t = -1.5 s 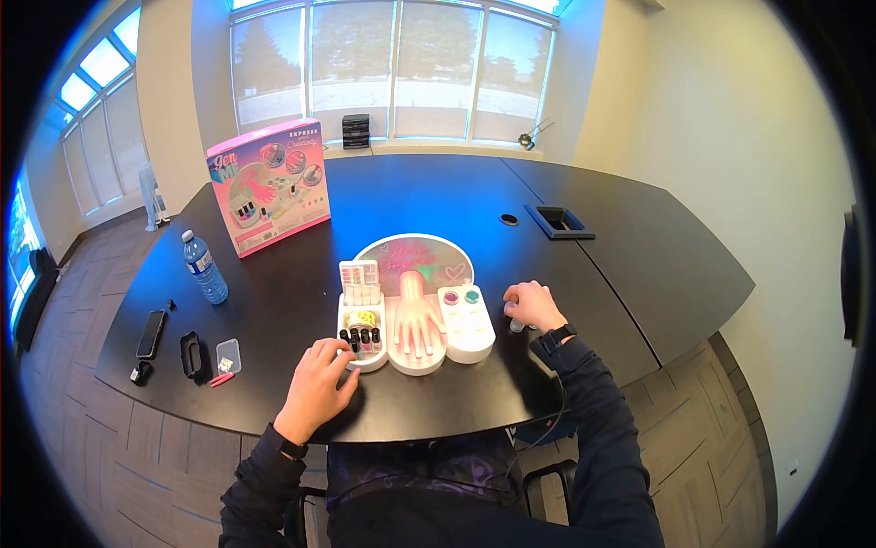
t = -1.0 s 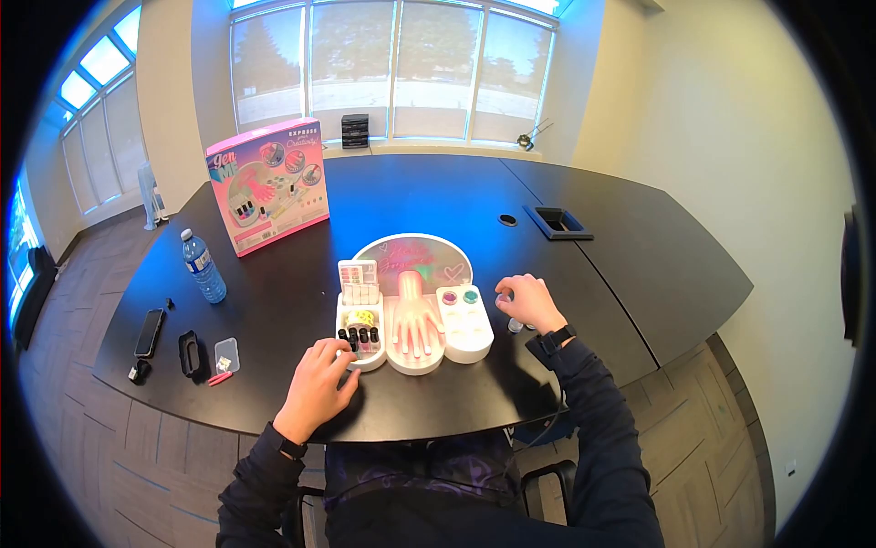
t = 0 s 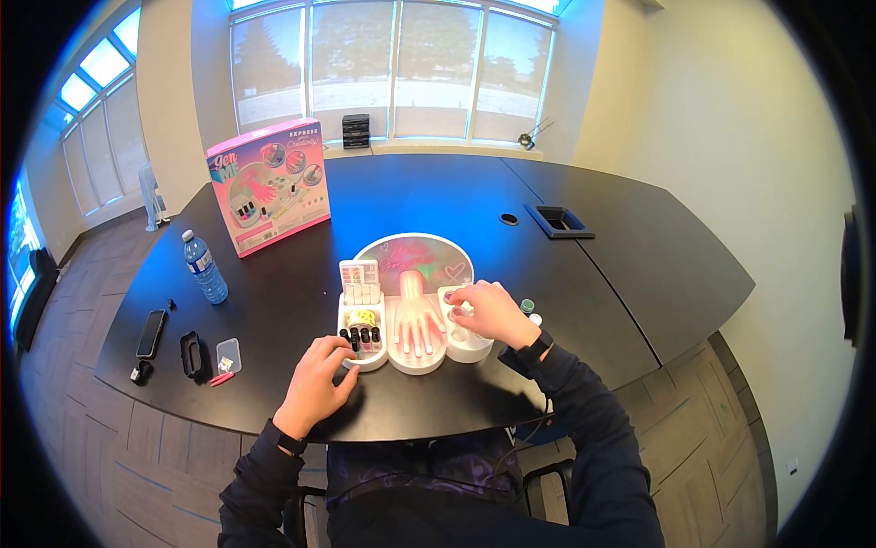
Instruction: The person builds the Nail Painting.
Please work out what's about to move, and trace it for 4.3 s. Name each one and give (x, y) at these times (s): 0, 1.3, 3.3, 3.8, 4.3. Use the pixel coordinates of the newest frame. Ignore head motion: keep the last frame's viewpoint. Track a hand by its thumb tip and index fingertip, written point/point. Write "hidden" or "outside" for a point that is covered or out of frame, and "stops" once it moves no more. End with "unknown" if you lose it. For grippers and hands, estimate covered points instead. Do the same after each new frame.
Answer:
small green glitter pot: (527, 306) hidden (496, 300) (479, 310) (477, 311)
right hand: (455, 313)/(453, 301) (480, 300)/(480, 293) (491, 302)/(491, 293) (476, 314)/(477, 301) (477, 314)/(476, 300)

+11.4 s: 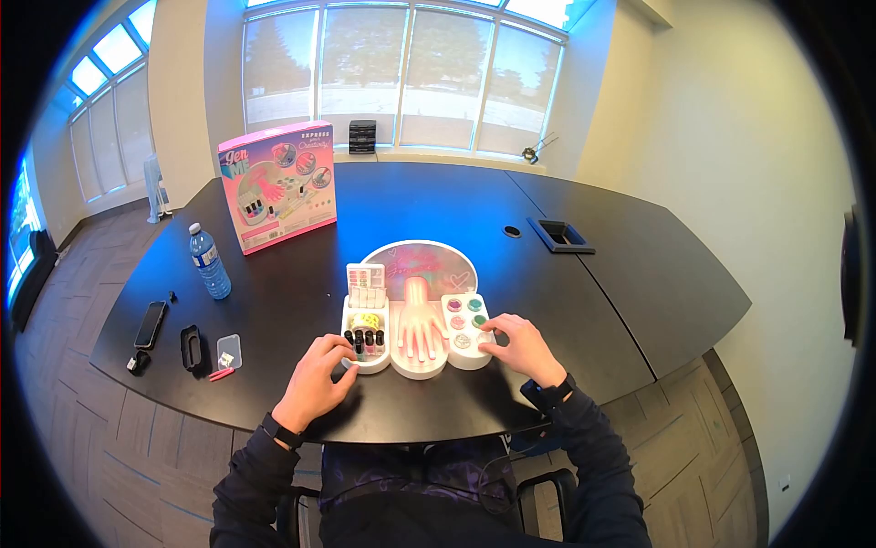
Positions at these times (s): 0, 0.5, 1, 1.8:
left hand: (355, 367)/(351, 357) (346, 353)/(340, 346) (241, 343)/(225, 330) (192, 372)/(184, 372)
right hand: (481, 344)/(485, 328) (483, 341)/(488, 324) (506, 343)/(512, 324) (531, 350)/(535, 333)

